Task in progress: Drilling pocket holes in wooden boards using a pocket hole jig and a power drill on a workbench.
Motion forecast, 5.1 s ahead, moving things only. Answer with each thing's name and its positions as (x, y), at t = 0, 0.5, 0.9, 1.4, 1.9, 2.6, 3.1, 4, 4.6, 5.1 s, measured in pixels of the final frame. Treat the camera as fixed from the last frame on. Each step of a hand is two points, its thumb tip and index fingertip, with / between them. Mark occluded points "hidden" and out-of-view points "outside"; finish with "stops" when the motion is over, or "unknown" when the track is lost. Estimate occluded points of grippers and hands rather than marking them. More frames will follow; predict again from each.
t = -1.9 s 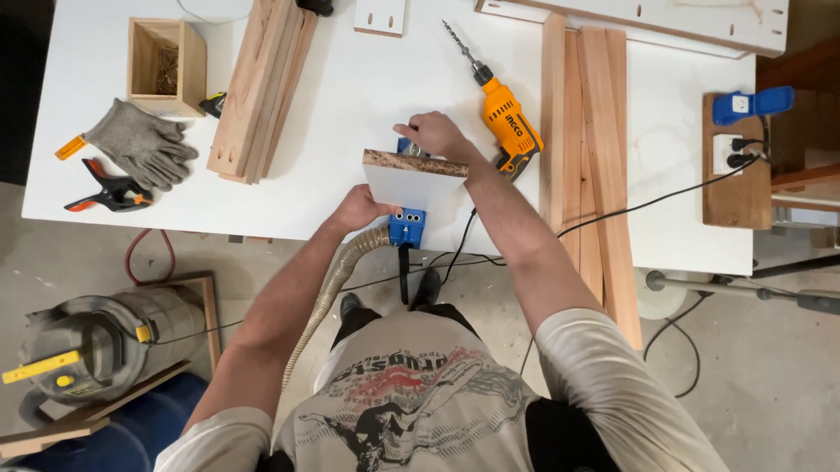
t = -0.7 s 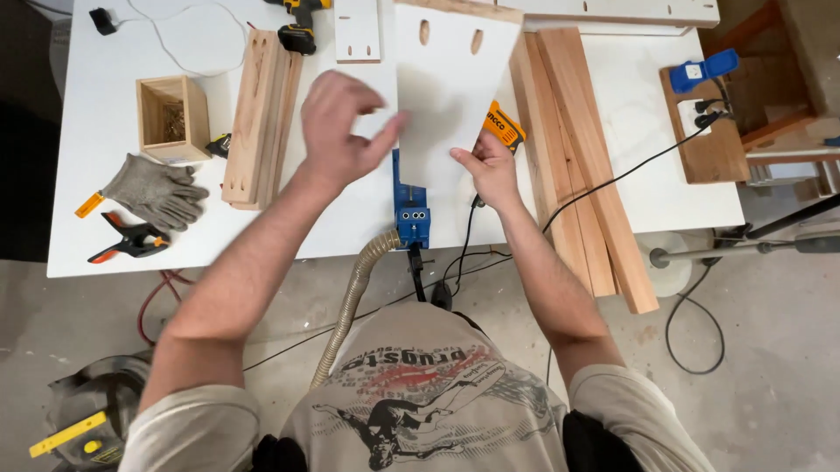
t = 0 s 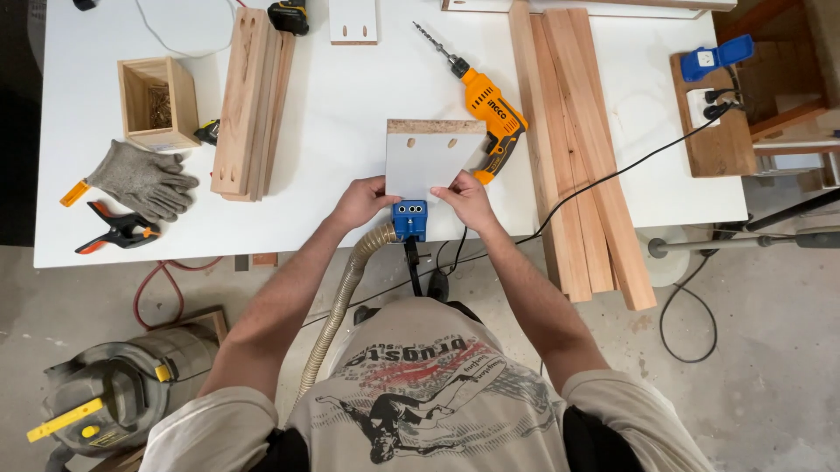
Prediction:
white laminated board with pocket holes: (429, 157) (427, 164) (430, 161) (431, 165) (432, 167) (432, 174) (432, 173) (430, 181) (421, 187) (412, 178)
toggle clamp lever of the blue pocket hole jig: hidden (407, 126) (407, 126) (407, 126) (407, 126) (407, 126) (407, 126) (407, 151) stops
left hand: (400, 199)/(400, 189) (399, 211)/(397, 195) (396, 206)/(397, 194) (401, 215)/(398, 192) stops
right hand: (435, 191)/(437, 176) (424, 207)/(432, 206) (423, 202)/(440, 207) (421, 199)/(440, 207) (422, 198)/(450, 209) (424, 200)/(426, 185) (422, 198)/(430, 201) (399, 138)/(395, 157) (507, 137)/(530, 144) (514, 145)/(503, 154)

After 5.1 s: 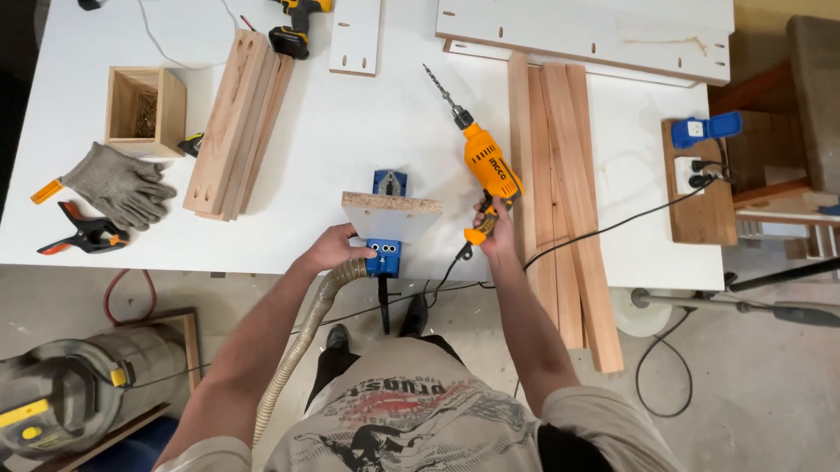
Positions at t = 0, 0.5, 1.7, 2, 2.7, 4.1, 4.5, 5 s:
white laminated board with pocket holes: (388, 216) (408, 210) (422, 211) (426, 209) (430, 218) (427, 220) (423, 216) (394, 211)
orange corded power drill: (490, 165) (541, 413) (397, 337) (374, 317) (375, 299) (394, 327) (536, 392) (491, 177)
left hand: (373, 257)/(373, 233) (371, 285)/(366, 234) (376, 284)/(371, 235) (377, 285)/(371, 233) (376, 285)/(372, 234) (373, 287)/(371, 238) (375, 286)/(371, 235) (378, 282)/(369, 234)
right hand: (494, 195)/(483, 202) outside (419, 405)/(435, 406) (398, 380)/(416, 393) (387, 362)/(415, 372) (420, 405)/(445, 410) (527, 464)/(537, 456) (494, 211)/(491, 205)

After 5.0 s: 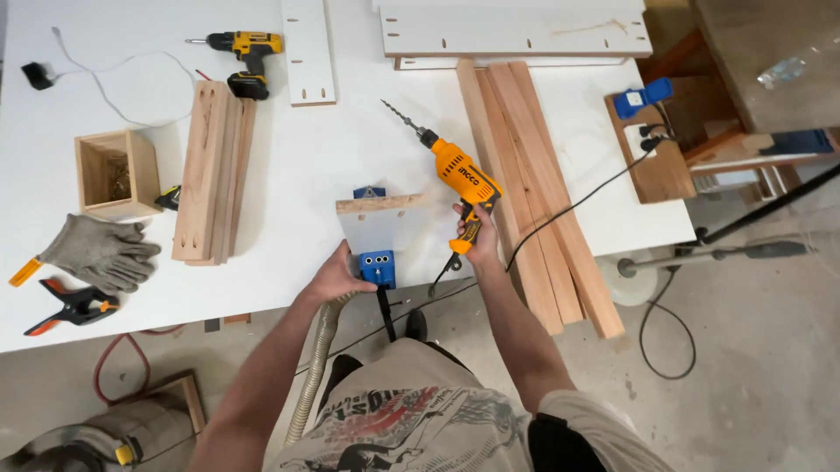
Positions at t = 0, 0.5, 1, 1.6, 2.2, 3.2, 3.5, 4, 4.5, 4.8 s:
white laminated board with pocket holes: (379, 223) (361, 238) (374, 234) (383, 226) (381, 219) (372, 218) (372, 218) (376, 220) stops
orange corded power drill: (463, 174) (452, 150) stops
left hand: (378, 293)/(359, 250) (379, 293)/(356, 245) (387, 257)/(365, 238) (378, 258)/(370, 243) (381, 269)/(370, 245) stops
right hand: (473, 204)/(469, 201) (461, 176)/(450, 176) (402, 195)/(411, 185) (350, 191)/(356, 178) (392, 248)/(403, 254) (392, 250)/(401, 254) (393, 250)/(402, 253) (393, 251)/(408, 258) (403, 248)/(405, 248) (361, 182)/(352, 188)

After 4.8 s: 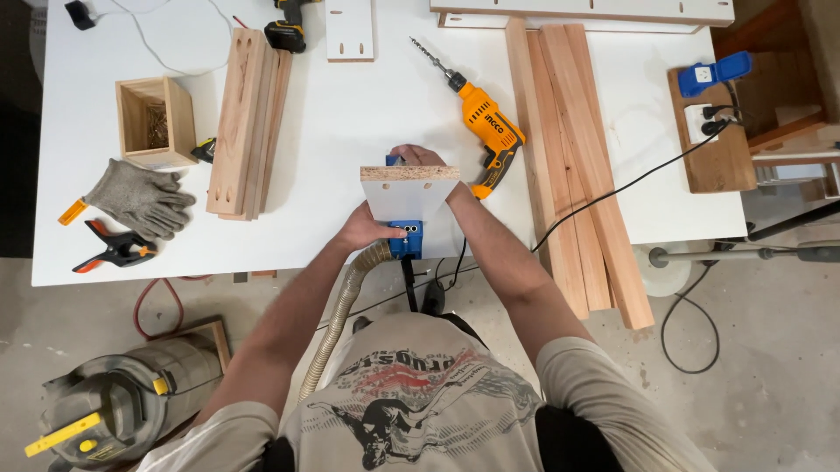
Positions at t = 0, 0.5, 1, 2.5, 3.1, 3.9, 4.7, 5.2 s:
white laminated board with pocket holes: (408, 191) (410, 195) (400, 207) (437, 183) (441, 184) (448, 192) (451, 195) (438, 189)
orange corded power drill: (491, 122) (491, 122) (491, 118) (479, 304) (443, 275) (448, 266) (453, 265) (486, 301)
left hand: (411, 237)/(396, 203) (410, 237)/(396, 207) (400, 250)/(379, 225) (402, 262)/(385, 213) (403, 262)/(386, 210) (407, 260)/(392, 210) (407, 259)/(394, 215) (405, 263)/(382, 206)
right hand: (398, 144)/(387, 150) (408, 196)/(399, 167) (494, 139)/(483, 145) (506, 369)/(524, 367) (470, 334)/(489, 314) (469, 321)/(493, 304) (478, 318)/(500, 296) (526, 372)/(548, 341)

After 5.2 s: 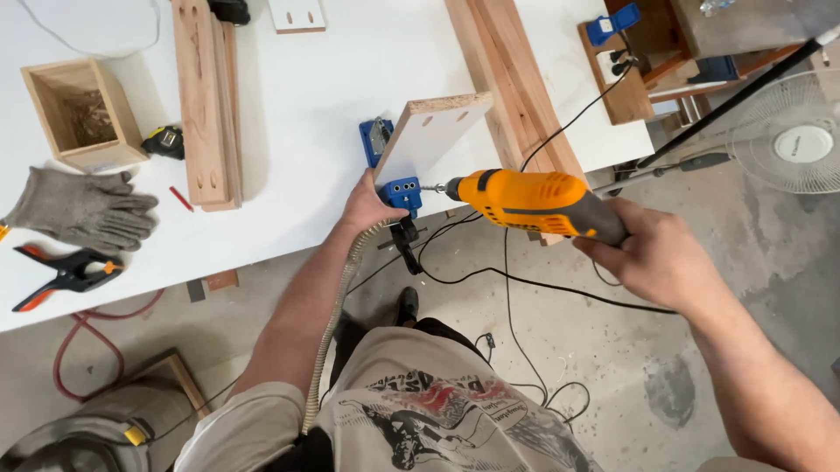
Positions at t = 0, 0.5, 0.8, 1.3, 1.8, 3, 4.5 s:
white laminated board with pocket holes: (427, 138) (417, 135) (391, 144) (343, 176) (316, 195) (347, 181) (374, 83)
orange corded power drill: (529, 203) (568, 179) (490, 129) (587, 97) (581, 83) (571, 95) (571, 95)
left hand: (410, 214)/(370, 167) (407, 214)/(375, 176) (405, 212)/(367, 168) (395, 222)/(364, 202) (372, 233)/(347, 228) (413, 209)/(375, 204) (392, 133)/(390, 120)
right hand: (584, 244)/(590, 219) (573, 217)/(576, 210) (502, 157)/(497, 156) (593, 126)/(586, 125) (584, 105)/(578, 106) (572, 92)/(574, 90) (468, 145)/(417, 155)

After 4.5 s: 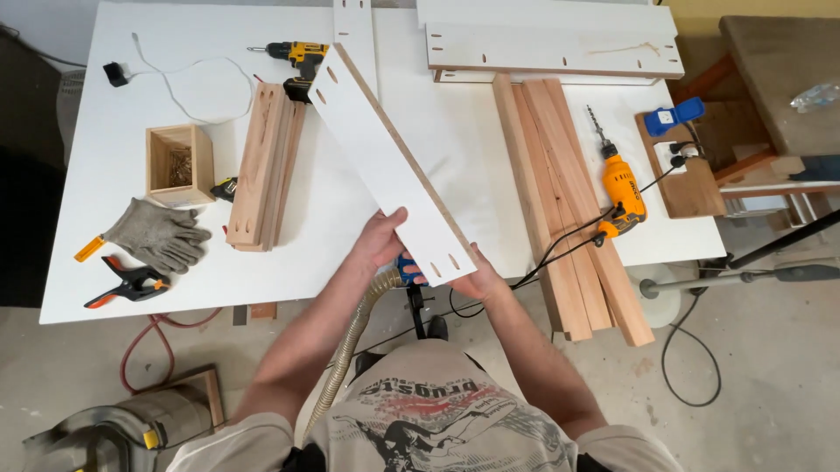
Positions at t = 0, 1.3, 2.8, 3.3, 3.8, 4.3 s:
white laminated board with pocket holes: (392, 168) (391, 91) (432, 105) (455, 112) (441, 111) (436, 128)
left hand: (409, 211)/(410, 199) (348, 280)/(326, 258) (346, 284)/(324, 259) (347, 284)/(324, 258) (346, 285)/(323, 258) (411, 181)/(406, 176)
right hand: (468, 233)/(420, 234) (382, 144)/(414, 119) (462, 151)/(437, 150) (521, 200)/(459, 174) (500, 188)/(457, 163) (446, 176)/(449, 168)

